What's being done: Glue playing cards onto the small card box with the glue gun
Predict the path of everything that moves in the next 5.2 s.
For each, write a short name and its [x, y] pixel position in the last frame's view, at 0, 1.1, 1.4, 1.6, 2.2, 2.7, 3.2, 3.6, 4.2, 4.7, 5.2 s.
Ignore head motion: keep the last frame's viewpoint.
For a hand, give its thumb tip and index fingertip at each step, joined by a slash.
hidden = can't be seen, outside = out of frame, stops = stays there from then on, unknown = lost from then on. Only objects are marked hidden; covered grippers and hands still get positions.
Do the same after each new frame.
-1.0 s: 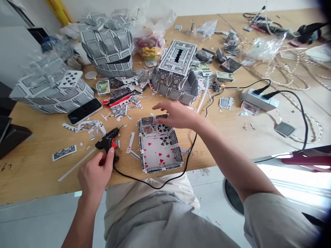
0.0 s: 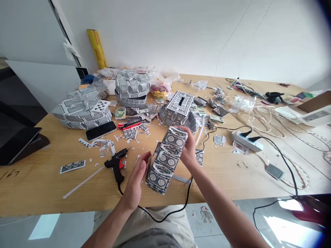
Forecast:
small playing-card box: [167, 160] [164, 160] [166, 164] [165, 163] [160, 163] [159, 164] [161, 165] [163, 165] [162, 163] [159, 163] [158, 164]
left hand: [142, 160]/[150, 153] [149, 155]/[146, 140] [158, 162]/[150, 142] [157, 152]/[156, 138] [156, 156]/[157, 141] [153, 156]/[157, 144] [153, 160]/[161, 157] [154, 158]/[163, 159] [145, 166]/[155, 171] [137, 172]/[144, 169] [148, 165]/[153, 153]
right hand: [173, 136]/[176, 129] [191, 151]/[185, 146] [182, 162]/[183, 153] [181, 165]/[183, 158] [161, 172]/[165, 154] [170, 153]/[166, 149] [178, 143]/[171, 143] [177, 145]/[171, 143] [177, 151]/[164, 142] [171, 154]/[160, 150] [165, 159]/[158, 150]

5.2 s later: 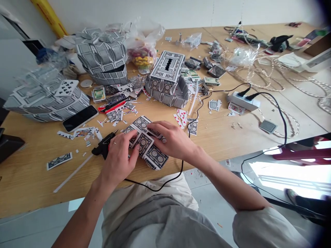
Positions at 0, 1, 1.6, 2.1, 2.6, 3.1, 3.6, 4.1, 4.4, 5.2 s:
small playing-card box: [146, 143] [148, 143] [149, 151] stops
left hand: [136, 146]/[139, 132] [148, 149]/[150, 144] [140, 142]/[141, 135] [144, 142]/[146, 142] [145, 143]/[146, 144] [143, 141]/[142, 133] [140, 154]/[147, 147] [150, 175]/[146, 153] [152, 179]/[146, 153] [150, 179]/[145, 154]
right hand: [154, 136]/[145, 128] [159, 142]/[153, 135] [153, 185]/[151, 152] [149, 183]/[148, 159] [148, 186]/[147, 157] [146, 186]/[147, 155] [147, 185]/[147, 154] [150, 186]/[148, 153] [157, 185]/[153, 141] [156, 163]/[156, 133]

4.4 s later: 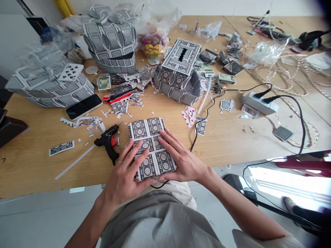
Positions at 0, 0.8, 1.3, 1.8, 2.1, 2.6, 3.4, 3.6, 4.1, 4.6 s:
black hot glue gun: [107, 139] [107, 139] [107, 139] [107, 139] [107, 139] [107, 139] [67, 187] [89, 184] [132, 184] [135, 162]
left hand: [154, 176]/[151, 150] [152, 175]/[150, 150] [152, 176]/[150, 150] [152, 174]/[149, 151] [152, 174]/[149, 151] [111, 155]/[105, 168] [96, 180]/[87, 167] [100, 190]/[94, 175] [134, 186]/[121, 180] [137, 168]/[121, 158]
right hand: [159, 183]/[159, 137] [161, 161]/[163, 130] [150, 132]/[146, 124] [153, 142]/[153, 138] [153, 135]/[154, 136] [159, 140]/[152, 136] [151, 140]/[136, 148] [142, 140]/[136, 148] [124, 144]/[122, 137] [119, 140]/[124, 139]

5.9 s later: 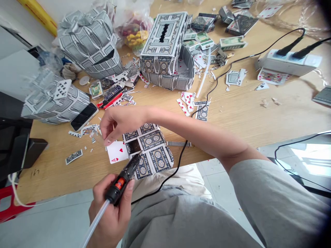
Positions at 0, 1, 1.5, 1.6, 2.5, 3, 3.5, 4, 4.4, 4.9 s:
black hot glue gun: [123, 180] [77, 168] [95, 148] [94, 148] [88, 150] stops
left hand: [131, 182]/[115, 176] [72, 169]/[84, 164] [93, 150]/[95, 161] [93, 153]/[94, 163] [139, 153]/[140, 144] [141, 154]/[142, 147] [143, 150]/[143, 146] [143, 150]/[142, 146] [142, 152]/[141, 148] [123, 150]/[126, 152]
right hand: [105, 146]/[108, 143] [133, 136]/[133, 135] [146, 143]/[145, 148] [147, 149]/[144, 148] [151, 150]/[143, 146] [149, 150]/[138, 143] [149, 150]/[141, 143] [148, 151]/[139, 141] stops

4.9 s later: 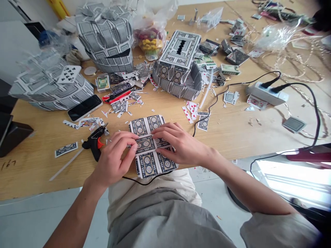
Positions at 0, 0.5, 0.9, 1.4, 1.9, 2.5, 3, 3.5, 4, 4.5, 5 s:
black hot glue gun: [94, 141] [94, 142] [94, 141] [83, 150] [83, 150] [123, 127] [126, 128] [125, 128] [112, 130] [125, 179] [137, 177]
left hand: [133, 146]/[137, 149] [98, 157]/[98, 171] [102, 150]/[97, 163] [91, 160]/[91, 160] [93, 159]/[98, 152] [127, 134]/[119, 144] [127, 134]/[119, 144] [127, 134]/[119, 144] [116, 137]/[113, 145] [121, 181]/[126, 172] [127, 175]/[135, 170]

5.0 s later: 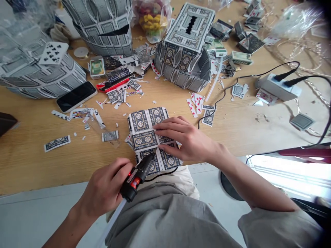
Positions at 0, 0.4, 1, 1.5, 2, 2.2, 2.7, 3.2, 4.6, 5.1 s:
black hot glue gun: [138, 176] [137, 176] [120, 183] [88, 144] [95, 140] [91, 143] stops
left hand: [126, 174]/[135, 167] [126, 173]/[135, 167] [117, 181]/[120, 174] [86, 140]/[99, 156] [94, 144]/[90, 157] [130, 143]/[121, 126] [136, 132]/[128, 117] [136, 131]/[128, 117] stops
right hand: [160, 147]/[153, 137] [161, 147]/[152, 137] [162, 146]/[155, 143] [160, 142]/[157, 142] [158, 138]/[157, 132] [157, 139]/[156, 128] stops

